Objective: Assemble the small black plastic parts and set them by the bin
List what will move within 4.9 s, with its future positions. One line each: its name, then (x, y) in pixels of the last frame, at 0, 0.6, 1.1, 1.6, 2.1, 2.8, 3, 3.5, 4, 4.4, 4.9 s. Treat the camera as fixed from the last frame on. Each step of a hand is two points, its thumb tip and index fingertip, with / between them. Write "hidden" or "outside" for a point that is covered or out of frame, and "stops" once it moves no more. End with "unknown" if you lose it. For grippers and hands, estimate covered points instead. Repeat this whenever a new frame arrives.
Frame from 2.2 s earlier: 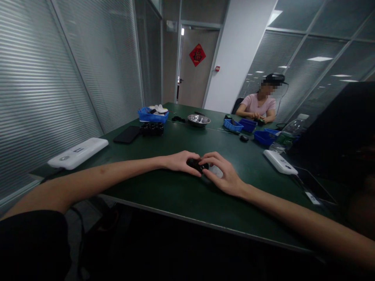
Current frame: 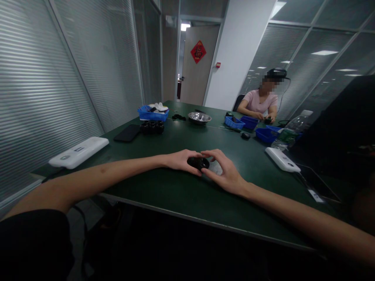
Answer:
right hand: (205, 170)/(202, 156) (206, 171)/(200, 157) (205, 172)/(200, 156) (204, 171)/(201, 155) (205, 172)/(200, 157) (204, 172)/(200, 156) (204, 172)/(200, 157) (204, 172)/(200, 157) (205, 172)/(199, 159) (204, 171)/(200, 159) (204, 171)/(205, 165)

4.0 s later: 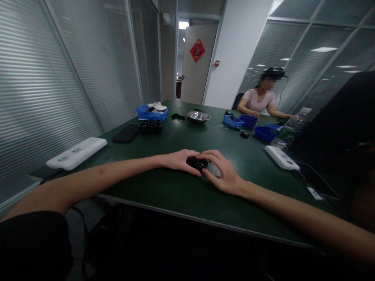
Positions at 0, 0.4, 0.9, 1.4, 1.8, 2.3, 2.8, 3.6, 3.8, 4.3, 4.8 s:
right hand: (204, 170)/(198, 158) (203, 170)/(199, 158) (203, 170)/(204, 164) (202, 171)/(200, 158) (202, 170)/(199, 159) (203, 170)/(198, 158) (204, 170)/(197, 158) (204, 170)/(196, 160) (203, 172)/(195, 160) (203, 172)/(196, 163) (205, 172)/(196, 159)

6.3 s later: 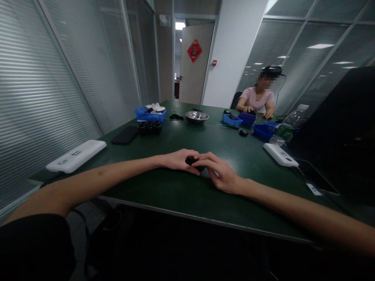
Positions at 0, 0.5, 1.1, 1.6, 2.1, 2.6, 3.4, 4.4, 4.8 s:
left hand: (199, 175)/(198, 167) (199, 175)/(201, 167) (199, 175)/(205, 166) (199, 174)/(201, 168) (199, 175)/(201, 166) (198, 175)/(200, 165) (197, 175)/(201, 167) (197, 176)/(208, 161) (198, 175)/(209, 160)
right hand: (209, 170)/(193, 166) (207, 171)/(193, 165) (210, 172)/(195, 166) (210, 173)/(198, 162) (209, 170)/(199, 159) (205, 166)/(202, 155) (200, 176)/(191, 161) (204, 171)/(198, 169) (204, 169)/(200, 170)

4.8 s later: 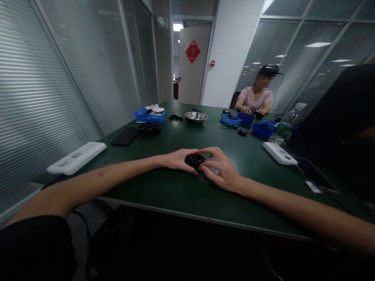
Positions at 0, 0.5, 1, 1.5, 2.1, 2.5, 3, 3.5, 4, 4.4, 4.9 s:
left hand: (198, 175)/(208, 159) (196, 175)/(205, 160) (196, 176)/(207, 157) (196, 176)/(207, 153) (197, 176)/(202, 162) stops
right hand: (203, 169)/(199, 170) (204, 163)/(202, 165) (202, 164)/(199, 159) (199, 171)/(198, 156) (200, 170)/(200, 157) (202, 168)/(201, 157) (201, 169)/(198, 157) (200, 168)/(200, 157) (204, 169)/(198, 159) (202, 169)/(200, 155) (202, 169)/(199, 155)

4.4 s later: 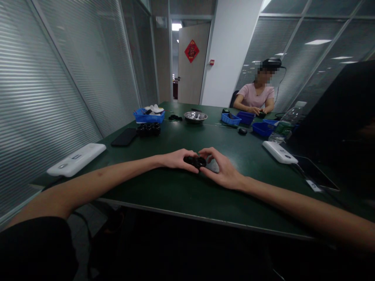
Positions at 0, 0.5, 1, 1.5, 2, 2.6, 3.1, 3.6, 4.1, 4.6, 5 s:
right hand: (202, 169)/(200, 155) (201, 169)/(199, 155) (201, 170)/(198, 152) (201, 169)/(199, 152) (201, 168)/(198, 153) (200, 169)/(198, 151) (200, 170)/(197, 154) (205, 171)/(198, 163) (203, 169)/(198, 157) stops

